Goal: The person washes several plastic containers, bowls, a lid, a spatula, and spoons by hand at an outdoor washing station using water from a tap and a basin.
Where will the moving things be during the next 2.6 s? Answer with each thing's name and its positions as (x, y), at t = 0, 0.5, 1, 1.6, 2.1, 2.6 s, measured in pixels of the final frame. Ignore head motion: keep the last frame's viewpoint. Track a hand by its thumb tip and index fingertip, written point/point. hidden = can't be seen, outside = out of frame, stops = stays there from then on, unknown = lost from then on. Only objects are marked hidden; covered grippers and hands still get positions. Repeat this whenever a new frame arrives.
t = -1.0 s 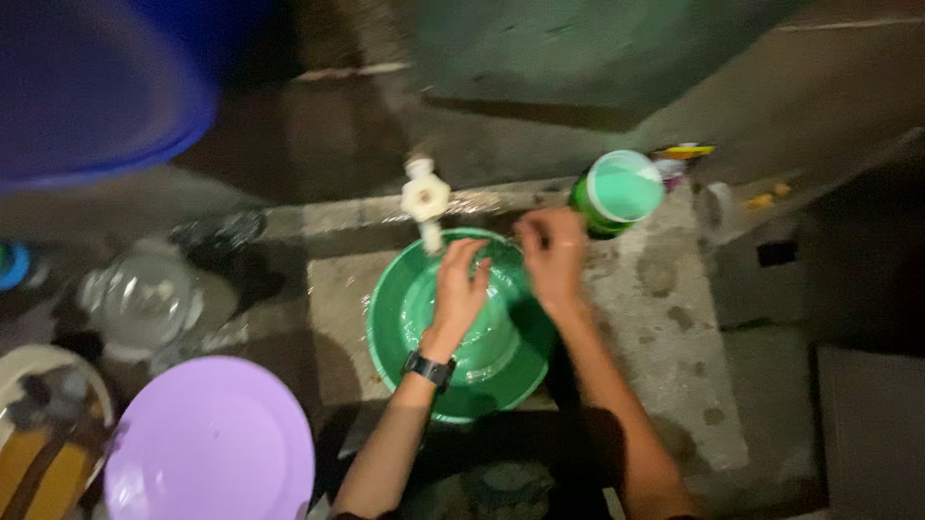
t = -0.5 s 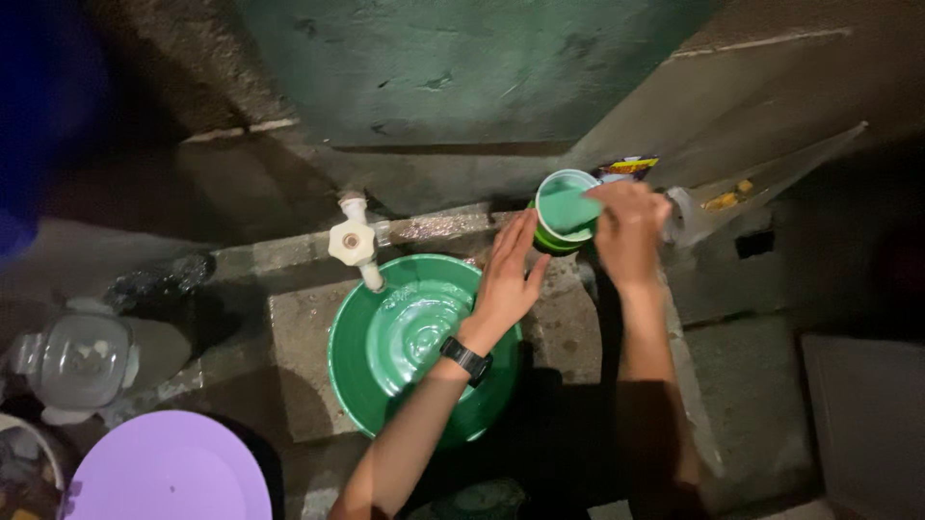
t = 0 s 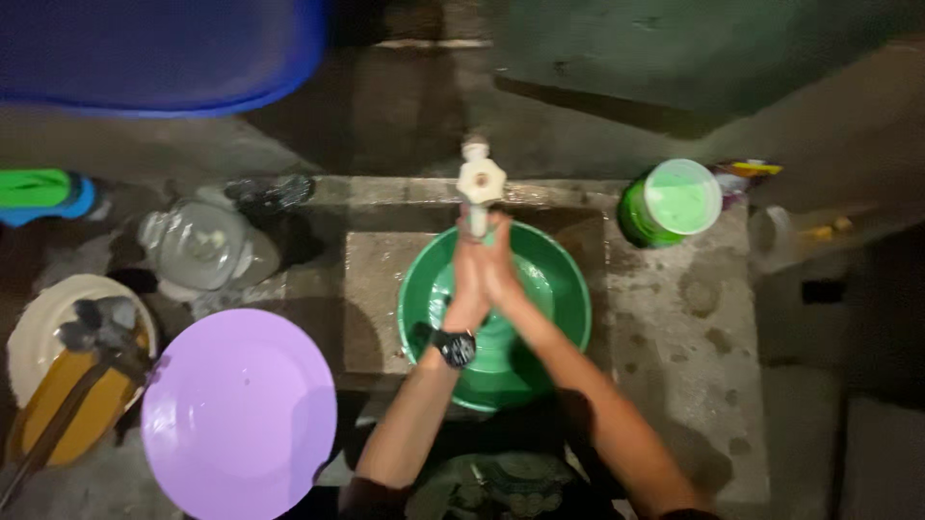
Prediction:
round green sponge: (488, 234) (512, 217) (541, 222) (585, 230) (677, 192) (546, 228)
left hand: (474, 226)/(492, 216) (496, 244)/(505, 234) (481, 241)/(489, 230) (529, 206)/(535, 240) (657, 248)/(650, 186) (482, 206)/(488, 191)
right hand: (467, 228)/(484, 213) (503, 216)/(502, 200) (486, 231)/(501, 211) (598, 218)/(608, 209) (691, 213)/(686, 193) (573, 225)/(571, 198)

